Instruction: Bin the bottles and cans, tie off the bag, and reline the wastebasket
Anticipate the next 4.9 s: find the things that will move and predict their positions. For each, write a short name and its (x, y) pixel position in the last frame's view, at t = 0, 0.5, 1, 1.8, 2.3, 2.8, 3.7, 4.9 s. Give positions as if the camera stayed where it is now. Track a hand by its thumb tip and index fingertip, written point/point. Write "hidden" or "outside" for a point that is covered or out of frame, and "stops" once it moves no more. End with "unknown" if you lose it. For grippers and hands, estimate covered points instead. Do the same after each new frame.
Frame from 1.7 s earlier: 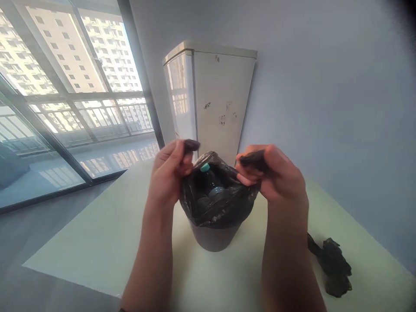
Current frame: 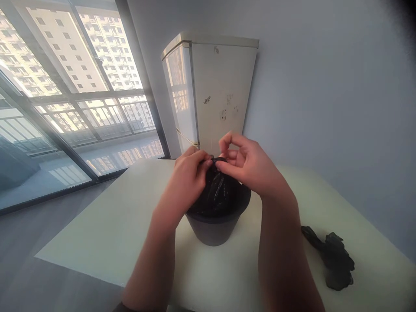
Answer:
black trash bag with bottle and cans: (216, 186) (213, 186) (217, 182) (212, 178) (283, 186) (344, 194) (302, 201) (288, 205)
empty black bin liner: (333, 257) (333, 257) (333, 257) (333, 257) (333, 257) (333, 257) (333, 257) (194, 159)
left hand: (209, 161)/(213, 170) (210, 156)/(209, 164) (186, 164)/(187, 165) (225, 160)/(218, 156) unknown
right hand: (218, 164)/(223, 156) (209, 163)/(215, 172) (246, 159)/(260, 171) (211, 168)/(211, 176) unknown

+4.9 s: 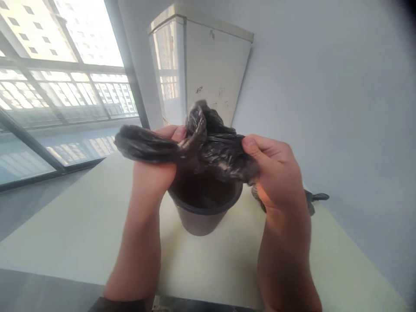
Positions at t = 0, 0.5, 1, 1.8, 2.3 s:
empty black bin liner: (198, 147) (224, 171) (214, 159) (213, 148) (197, 166)
left hand: (187, 132)/(187, 152) (162, 113)/(164, 141) (166, 117)/(168, 130) (140, 122)/(136, 124) (163, 116)/(164, 115)
right hand: (239, 137)/(239, 157) (259, 152)/(284, 167) unknown

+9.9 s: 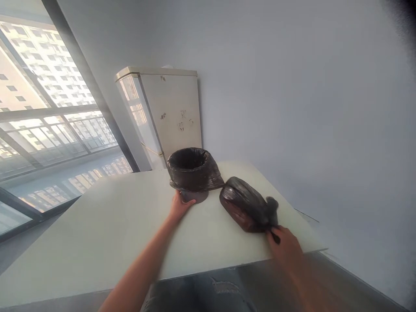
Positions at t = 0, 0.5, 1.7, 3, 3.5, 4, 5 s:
black trash bag with bottle and cans: (247, 206) (248, 232) (173, 186) stops
empty black bin liner: (193, 169) (224, 160) (228, 161) stops
purple plastic wastebasket: (193, 189) (221, 178) (213, 181) stops
left hand: (195, 199)/(184, 188) (222, 191)/(210, 177) (160, 188)/(162, 192) (155, 189)/(154, 191) (164, 186)/(166, 191) (171, 190)/(170, 191) (158, 185)/(157, 188)
right hand: (267, 231)/(267, 236) (267, 272)/(266, 277) (185, 195)/(185, 193) (194, 185)/(193, 189) (189, 187)/(190, 192) (185, 194)/(184, 192) (204, 186)/(198, 185)

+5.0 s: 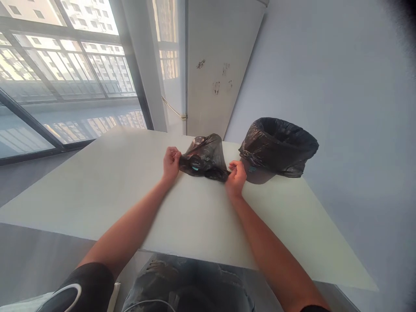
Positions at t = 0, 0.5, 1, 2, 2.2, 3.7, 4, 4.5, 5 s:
black trash bag with bottle and cans: (205, 159) (206, 156) (206, 160) (207, 157) (209, 158) (214, 164) stops
clear plastic bottle with teal cap: (200, 161) (199, 170) (201, 167) (213, 170) (226, 172) (141, 141) stops
orange soda can: hidden (191, 165) (190, 166) (190, 166) (190, 166) (190, 166) (191, 171) (196, 175) (200, 170)
left hand: (181, 152)/(178, 155) (187, 159)/(188, 159) (179, 156)/(181, 159) (187, 163)/(195, 156) (196, 169)/(205, 163) (186, 159)/(187, 152) (193, 162)/(197, 158) (190, 169)/(196, 161) (195, 174)/(201, 162)
right hand: (236, 169)/(229, 166) (206, 175)/(203, 171) (226, 169)/(222, 157) (221, 178)/(222, 167) (249, 169)/(247, 161) (208, 183)/(192, 168) (204, 180)/(196, 168) (203, 184)/(202, 167) (200, 179)/(206, 164)

